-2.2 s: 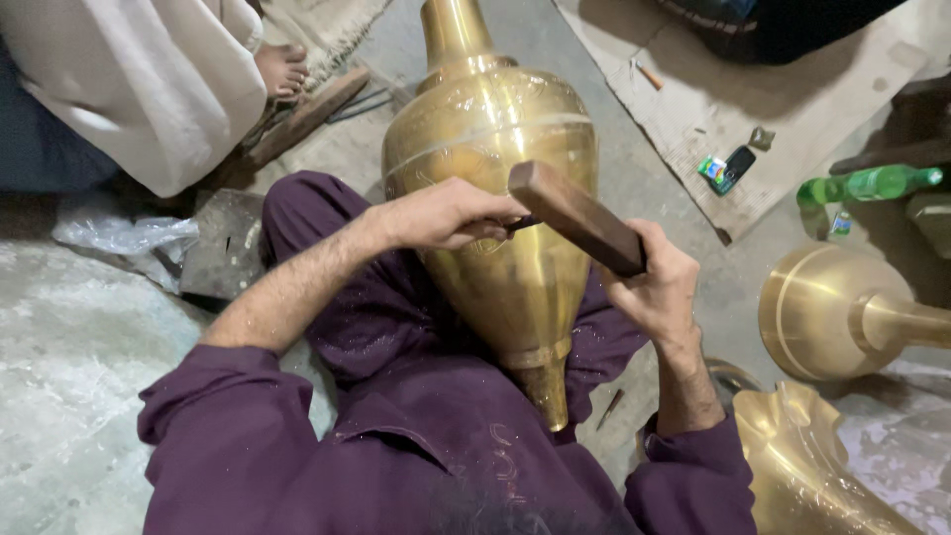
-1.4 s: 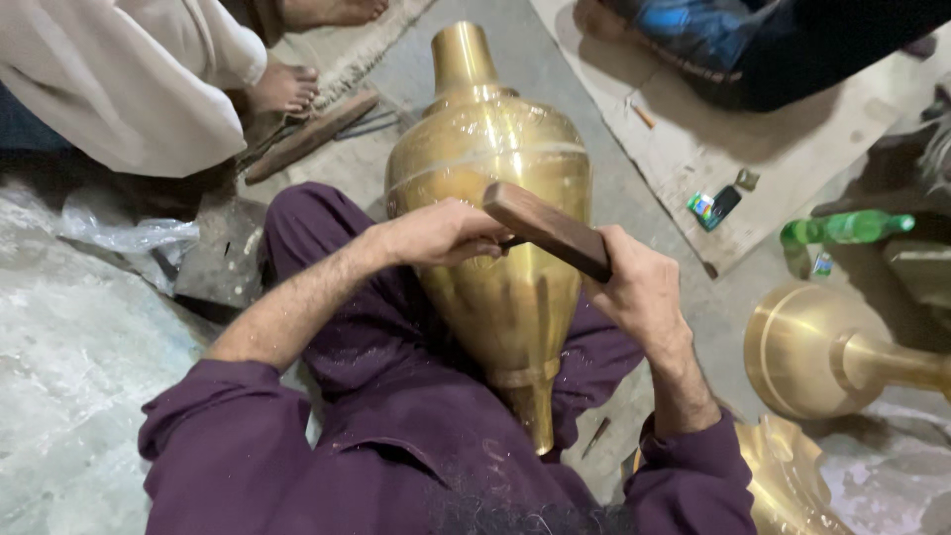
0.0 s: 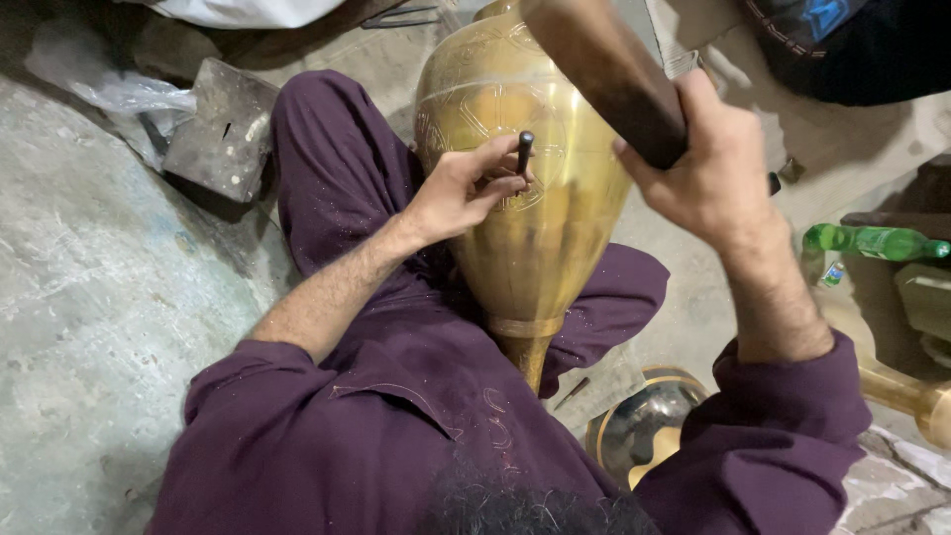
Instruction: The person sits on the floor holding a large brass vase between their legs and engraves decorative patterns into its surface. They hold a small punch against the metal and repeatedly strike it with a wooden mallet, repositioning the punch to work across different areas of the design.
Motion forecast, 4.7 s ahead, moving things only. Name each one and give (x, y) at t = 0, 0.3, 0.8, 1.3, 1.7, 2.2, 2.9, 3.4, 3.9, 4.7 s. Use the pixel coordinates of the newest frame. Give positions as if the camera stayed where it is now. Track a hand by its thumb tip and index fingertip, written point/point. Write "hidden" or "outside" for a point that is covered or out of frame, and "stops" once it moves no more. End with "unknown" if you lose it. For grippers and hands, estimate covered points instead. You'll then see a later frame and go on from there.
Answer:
wooden mallet stick: (624, 86) (600, 134) (611, 138) (645, 219) (715, 156) (670, 150) (613, 142) (710, 195) (607, 258) (613, 271)
small dark metal punch: (523, 155) (515, 155) (513, 167) (522, 160) (530, 166) (526, 164) (503, 161) (418, 112) (344, 113) (470, 133)
left hand: (521, 182)/(531, 133) (520, 181)/(523, 136) (514, 190)/(522, 147) (519, 187)/(524, 143) (519, 184)/(538, 148) (511, 185)/(531, 146) (500, 182)/(503, 145) (433, 130)/(419, 104) (362, 126)/(337, 101) (482, 164)/(479, 131)
right hand: (616, 146)/(663, 115) (635, 138)/(659, 123) (652, 164)/(664, 131) (632, 254)/(660, 234) (655, 201)/(687, 183) (633, 172)/(665, 137) (646, 155)/(641, 122) (645, 219)/(662, 216) (571, 250)/(580, 248) (574, 263)/(583, 263)

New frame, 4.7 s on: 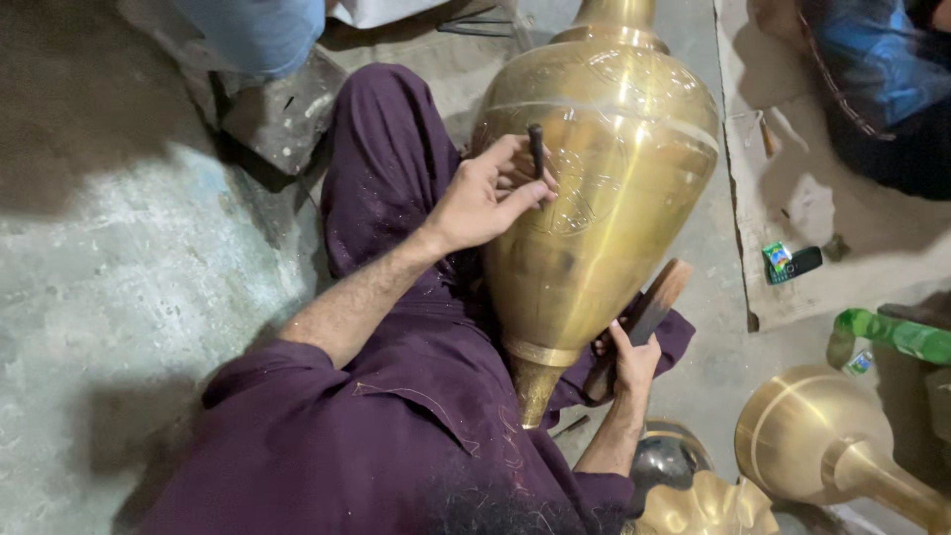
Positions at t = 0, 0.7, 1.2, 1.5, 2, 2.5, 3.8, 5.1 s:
wooden mallet stick: (648, 320) (703, 252) (725, 187) (686, 169) (766, 157) (748, 158) (691, 168) (638, 132)
small dark metal punch: (538, 155) (585, 173) (588, 178) (588, 180) (591, 174) (589, 179) (553, 180) (558, 182)
left hand: (543, 187)/(548, 154) (577, 200)/(588, 155) (579, 204)/(593, 160) (582, 203)/(596, 166) (579, 200)/(596, 156) (576, 207)/(594, 162) (562, 205)/(557, 171) (567, 206)/(562, 173)
right hand: (610, 303)/(618, 305) (682, 285)/(725, 269) (728, 217)/(758, 194) (710, 203)/(751, 180) (705, 195)/(758, 164) (706, 199)/(756, 180) (727, 187)/(747, 166) (677, 138)/(690, 122)

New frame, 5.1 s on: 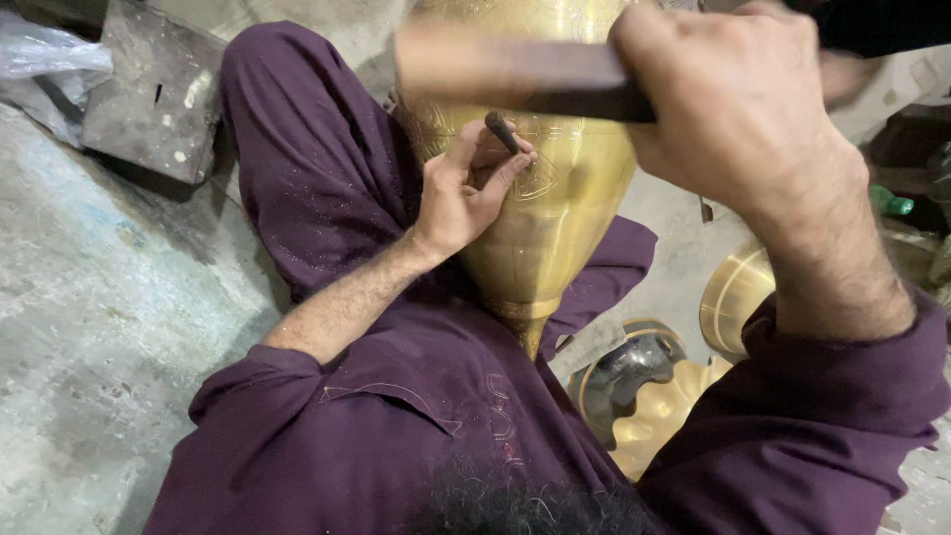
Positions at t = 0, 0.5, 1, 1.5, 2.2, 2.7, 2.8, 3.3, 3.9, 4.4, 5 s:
wooden mallet stick: (594, 80) (618, 93) (633, 85) (649, 109) (656, 207) (607, 237) (609, 236) (611, 246) (681, 211) (709, 165) (732, 188)
small dark metal punch: (507, 137) (515, 143) (531, 134) (545, 133) (367, 80) (389, 63) (430, 77) (511, 113) (565, 137) (571, 146) (579, 145)
left hand: (520, 161)/(509, 126) (527, 165)/(519, 136) (530, 166)/(536, 114) (533, 165)/(548, 124) (391, 91)/(370, 59) (418, 87)/(402, 52) (447, 98)/(437, 60) (517, 149)/(524, 102) (546, 167)/(569, 114) (550, 167)/(574, 129) (555, 168)/(583, 133)
right hand: (639, 81)/(654, 62) (649, 100)/(673, 70) (658, 108)/(686, 68) (679, 135)/(701, 97) (604, 218)/(614, 208) (569, 229)/(574, 219) (567, 228)/(574, 216) (573, 236)/(579, 225) (638, 243)/(659, 223) (690, 209)/(732, 179) (687, 205)/(731, 178)

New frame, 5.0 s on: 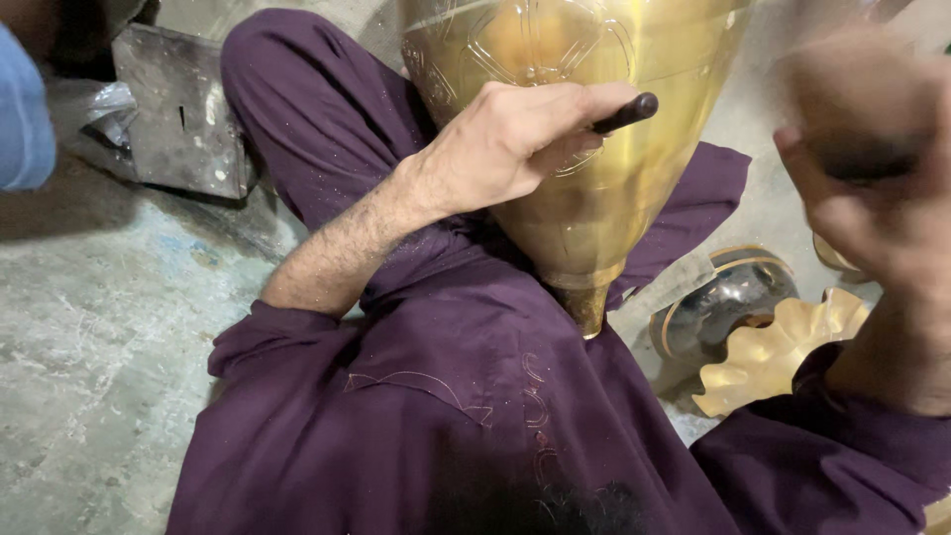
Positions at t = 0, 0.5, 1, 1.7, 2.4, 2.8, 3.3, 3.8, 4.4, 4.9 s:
wooden mallet stick: (862, 119) (789, 103) (778, 77) (787, 57) (745, 232) (754, 216) (732, 116) (871, 68) (860, 57) (828, 82)
small dark metal punch: (624, 114) (612, 116) (580, 114) (561, 114) (582, 30) (762, 71) (686, 41) (703, 41) (706, 57) (715, 79)
left hand: (595, 145)/(627, 101) (587, 145)/(612, 97) (575, 148)/(579, 90) (569, 147)/(571, 96) (580, 80)/(604, 3) (707, 108)/(800, 46) (651, 91)/(704, 13) (663, 90)/(727, 15) (660, 94)/(733, 33) (666, 110)/(735, 57)
right hand: (789, 149)/(860, 106) (809, 131)/(900, 65) (813, 116)/(853, 92) (808, 102)/(831, 73) (677, 193)/(709, 194) (687, 211)/(724, 199) (715, 160)/(753, 146) (832, 109)/(882, 98) (876, 101)/(936, 71) (810, 119)/(872, 118)

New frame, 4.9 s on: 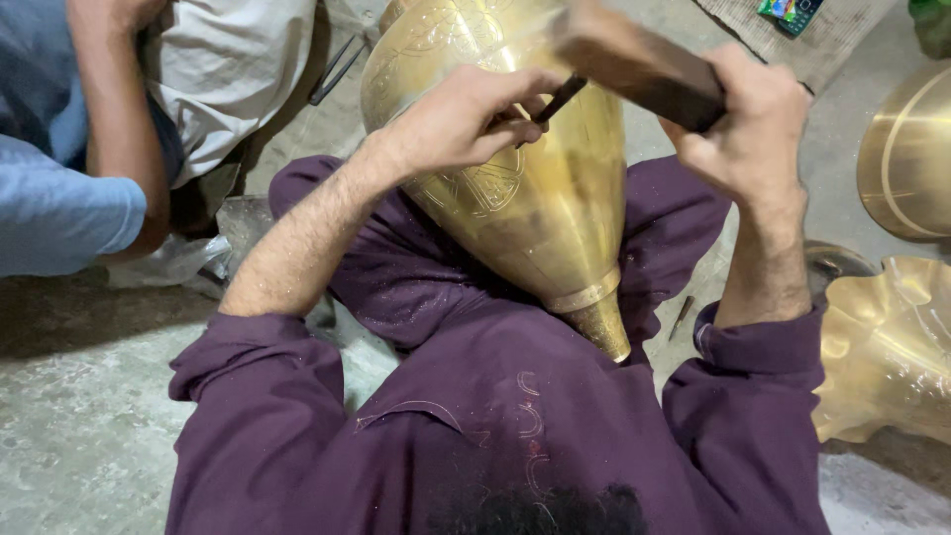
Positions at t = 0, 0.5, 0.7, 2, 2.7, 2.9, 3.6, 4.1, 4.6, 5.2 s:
wooden mallet stick: (657, 74) (715, 124) (704, 148) (672, 248) (616, 216) (624, 223) (665, 180) (738, 150) (649, 127) (646, 119)
small dark metal punch: (556, 103) (569, 119) (572, 130) (562, 193) (553, 191) (559, 192) (556, 157) (546, 131) (530, 120) (523, 120)
left hand: (535, 134)/(558, 84) (537, 147)/(580, 107) (537, 154)/(581, 120) (516, 186)/(575, 198) (513, 184)/(563, 195) (515, 180)/(566, 193) (517, 165)/(567, 157) (515, 152)/(559, 119) (507, 145)/(545, 101) (498, 143)/(532, 103)
right hand: (663, 104)/(704, 85) (652, 126)/(688, 114) (655, 143)/(680, 141) (622, 171)/(663, 174) (607, 176)/(643, 176) (606, 175)/(637, 176) (634, 156)/(664, 149) (647, 146)/(686, 137) (658, 148)/(690, 129) (662, 140)/(691, 109)

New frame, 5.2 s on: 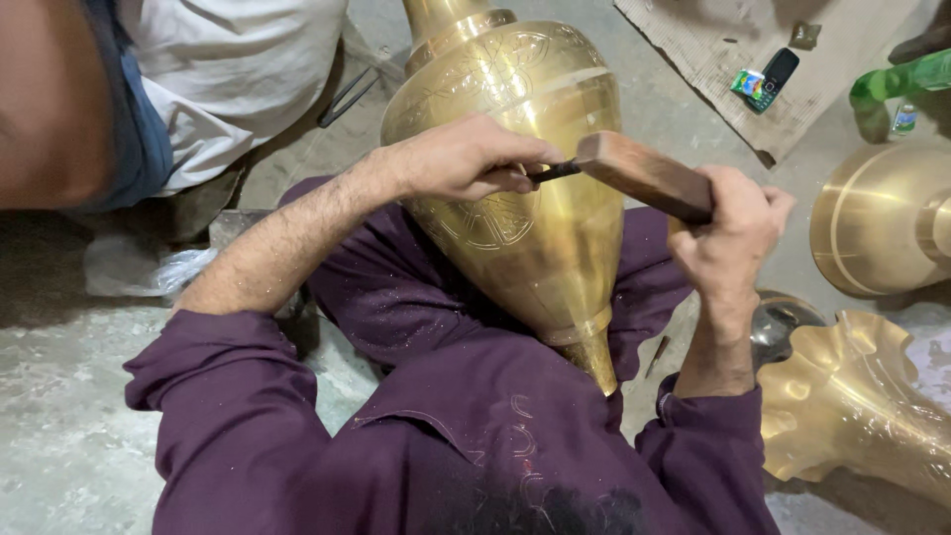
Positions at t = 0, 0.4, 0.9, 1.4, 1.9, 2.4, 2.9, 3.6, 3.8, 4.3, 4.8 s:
wooden mallet stick: (657, 181) (651, 192) (699, 208) (675, 222) (670, 256) (688, 255) (658, 298) (649, 349) (656, 347) (702, 339) (732, 291)
small dark metal punch: (553, 172) (550, 179) (555, 184) (557, 188) (381, 139) (424, 82) (483, 134) (393, 2) (394, 21) (396, 62) (354, 97)
large engraved brass vase: (508, 166) (508, 166) (508, 166) (508, 166) (508, 166) (508, 166) (508, 166) (511, 176) (510, 175) (519, 180) (527, 181)
left hand: (527, 190)/(564, 159) (525, 196)/(567, 166) (530, 200)/(568, 172) (529, 197)/(573, 188) (407, 154)/(391, 119) (442, 87)/(442, 49) (495, 159)/(511, 104) outside outside (414, 20)/(424, 30) (370, 89)/(378, 76)
right hand: (669, 200)/(698, 178) (662, 202)/(691, 180) (643, 201)/(673, 178) (655, 210)/(686, 191) (629, 243)/(644, 241) (647, 237)/(650, 242) (620, 294)/(614, 299) (590, 367)/(598, 358) (585, 361)/(595, 351) (653, 359)/(655, 338) (680, 284)/(705, 263)

